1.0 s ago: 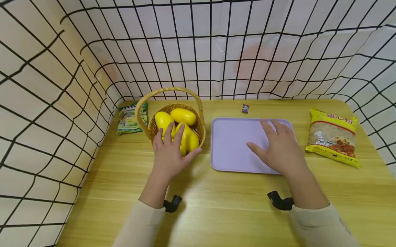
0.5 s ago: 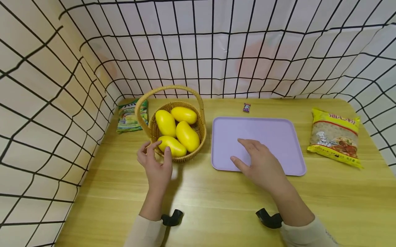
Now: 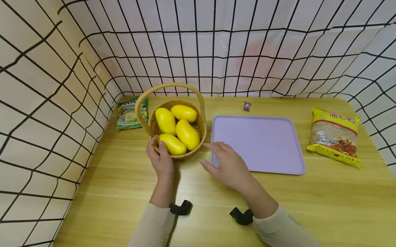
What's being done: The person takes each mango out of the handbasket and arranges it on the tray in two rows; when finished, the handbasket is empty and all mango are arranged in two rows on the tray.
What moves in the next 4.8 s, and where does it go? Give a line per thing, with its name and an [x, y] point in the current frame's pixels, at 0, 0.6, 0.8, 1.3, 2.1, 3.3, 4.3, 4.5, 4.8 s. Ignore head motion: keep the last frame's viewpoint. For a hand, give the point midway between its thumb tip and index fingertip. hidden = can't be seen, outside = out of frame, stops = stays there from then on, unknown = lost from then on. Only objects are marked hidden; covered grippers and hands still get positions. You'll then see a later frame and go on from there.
yellow mango: [172, 144] [171, 143] [170, 142] [169, 141] [168, 142] [183, 141] [234, 112] [229, 118] [226, 122]
right hand: [205, 153] [174, 142] [171, 141] [169, 140] [169, 141] [184, 136] [243, 106] [237, 111] [234, 115]

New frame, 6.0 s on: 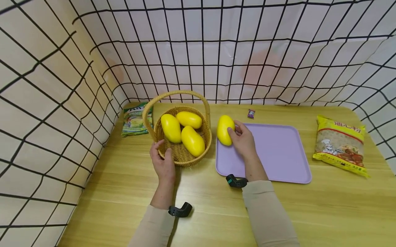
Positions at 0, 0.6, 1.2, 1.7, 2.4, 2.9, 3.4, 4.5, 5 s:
yellow mango: [193, 141] [193, 141] [193, 141] [193, 141] [193, 141] [193, 141] [193, 141] [183, 139] [184, 139]

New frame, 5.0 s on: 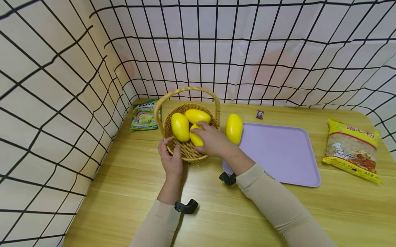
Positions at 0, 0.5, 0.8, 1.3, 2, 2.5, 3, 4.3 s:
yellow mango: [197, 136] [197, 133] [199, 130] [223, 133] [268, 129] [294, 120] [300, 121] [288, 133]
right hand: [195, 140] [195, 135] [198, 129] [222, 133] [272, 124] [301, 114] [304, 108] [290, 123]

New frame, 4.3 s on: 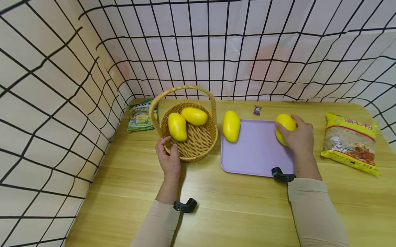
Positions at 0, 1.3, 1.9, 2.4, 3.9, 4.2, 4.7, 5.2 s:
right hand: [288, 118] [289, 119] [290, 119] [288, 110] [176, 124] stops

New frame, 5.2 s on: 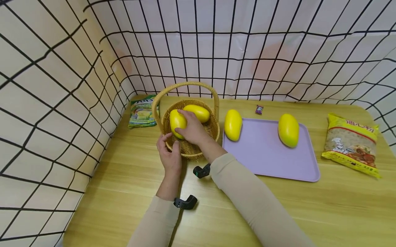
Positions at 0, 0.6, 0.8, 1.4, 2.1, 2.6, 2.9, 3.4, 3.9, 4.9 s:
yellow mango: [178, 123] [177, 120] [176, 118] [188, 122] [228, 146] [232, 151] [232, 154] [231, 155] [232, 155] [230, 151]
right hand: [180, 119] [180, 116] [180, 116] [192, 122] [231, 145] [235, 145] [234, 147] [234, 148] [234, 148] [221, 148]

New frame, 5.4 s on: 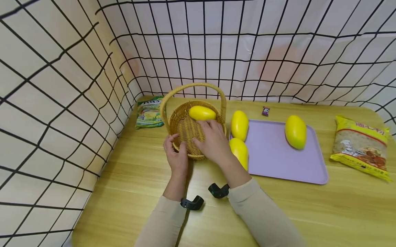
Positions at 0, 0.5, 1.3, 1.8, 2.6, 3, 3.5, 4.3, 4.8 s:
yellow mango: [202, 114] [197, 114] [195, 114] [195, 114] [195, 115] [191, 114] [196, 125] [282, 163] [315, 158]
right hand: [197, 129] [197, 113] [198, 114] [199, 115] [200, 114] [194, 112] [204, 124] [290, 146] [317, 134]

